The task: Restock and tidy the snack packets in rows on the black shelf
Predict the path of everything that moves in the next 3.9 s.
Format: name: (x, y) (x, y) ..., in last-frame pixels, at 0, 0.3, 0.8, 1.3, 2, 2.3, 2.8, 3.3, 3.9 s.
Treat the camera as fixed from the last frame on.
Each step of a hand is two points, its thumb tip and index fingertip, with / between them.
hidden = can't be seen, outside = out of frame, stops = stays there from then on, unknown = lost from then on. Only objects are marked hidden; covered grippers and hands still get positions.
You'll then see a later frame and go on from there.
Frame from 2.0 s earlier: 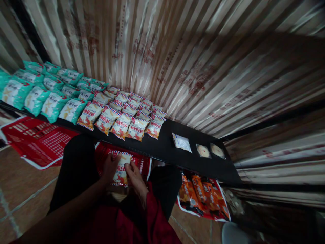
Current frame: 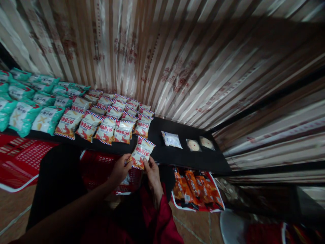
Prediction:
white and orange snack packet with striped edges: (142, 153) (145, 151) (147, 146) (146, 143) (147, 137) (145, 136) (142, 135) stops
left hand: (132, 162)/(132, 156) (134, 159)/(134, 153) (132, 160)/(135, 151) (133, 160)/(138, 151) (133, 159)/(138, 151) (131, 157)/(137, 151) (127, 154)/(132, 149) stops
right hand: (144, 159)/(143, 155) (144, 158)/(145, 153) (146, 152)/(147, 148) (146, 149)/(147, 145) (146, 143)/(148, 138) (145, 141)/(147, 136) (142, 141)/(144, 136) (141, 141)/(143, 136) (141, 140)/(147, 132)

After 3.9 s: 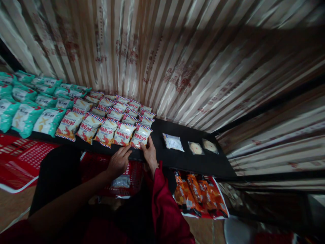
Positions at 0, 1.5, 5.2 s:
white and orange snack packet with striped edges: (121, 182) (121, 182) (108, 175)
left hand: (127, 157)/(132, 152) (125, 160)/(132, 155) (107, 163)/(110, 163)
right hand: (142, 143)/(148, 134) (143, 145)/(150, 138) (121, 180)/(119, 178)

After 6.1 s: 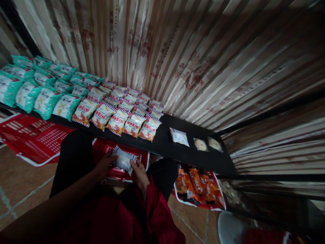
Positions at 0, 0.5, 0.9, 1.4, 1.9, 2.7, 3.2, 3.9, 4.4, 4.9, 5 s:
white and orange snack packet with striped edges: (124, 160) (125, 160) (125, 161) (126, 160) (127, 163) (127, 167) (126, 168) (124, 166) (129, 156) (135, 152) (141, 150)
left hand: (120, 157)/(117, 154) (119, 156)/(118, 154) (120, 157)/(118, 155) (120, 156)/(118, 155) (118, 158)/(117, 152) (119, 176)/(125, 162) (122, 170)/(125, 161) (129, 160)/(124, 158) (133, 148)/(131, 149) (133, 141)/(131, 132) (136, 145)/(131, 134)
right hand: (132, 160)/(131, 159) (132, 160)/(131, 158) (133, 159)/(132, 159) (134, 160)/(134, 160) (134, 159)/(133, 161) (132, 161)/(132, 163) (129, 163)/(127, 166) (132, 159)/(128, 166) (127, 161)/(127, 160) (138, 154)/(135, 151) (144, 151)/(139, 150)

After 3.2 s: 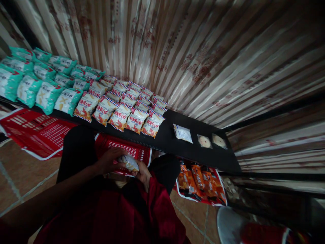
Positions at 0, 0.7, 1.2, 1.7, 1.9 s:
white and orange snack packet with striped edges: (129, 164) (127, 162) (132, 152) (138, 148) (143, 146)
left hand: (124, 166)/(127, 156) (132, 156)/(127, 154) (136, 144)/(134, 145) (136, 137)/(134, 128) (139, 141)/(134, 130)
right hand: (132, 159)/(129, 162) (134, 155)/(131, 162) (130, 157)/(130, 155) (141, 150)/(138, 148) (147, 147)/(142, 146)

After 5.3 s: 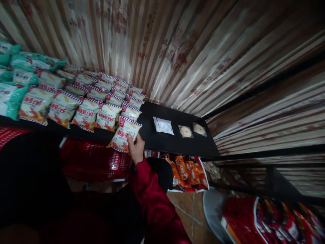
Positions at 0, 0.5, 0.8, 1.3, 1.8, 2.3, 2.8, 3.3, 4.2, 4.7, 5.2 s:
white and orange snack packet with striped edges: (125, 135) (127, 134) (126, 132) (129, 132) (130, 127) (132, 129) (130, 127) (130, 126) (133, 123) (132, 122) (130, 123)
right hand: (129, 135)/(129, 135) (131, 135)/(130, 135) (131, 134)/(129, 134) (132, 133)/(131, 132) (127, 134)/(130, 128) (130, 135)/(132, 132) (127, 136)/(132, 127) (126, 134)/(131, 127) (128, 130)/(135, 123) stops

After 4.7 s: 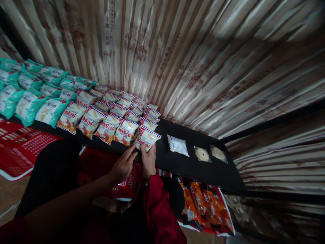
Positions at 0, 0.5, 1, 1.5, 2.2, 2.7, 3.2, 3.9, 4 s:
left hand: (131, 162)/(139, 153) (135, 155)/(141, 150) (140, 153)/(148, 150) (140, 153)/(148, 149) stops
right hand: (143, 145)/(148, 140) (144, 145)/(149, 138) (157, 136)/(157, 133) (153, 130)/(152, 128) unknown

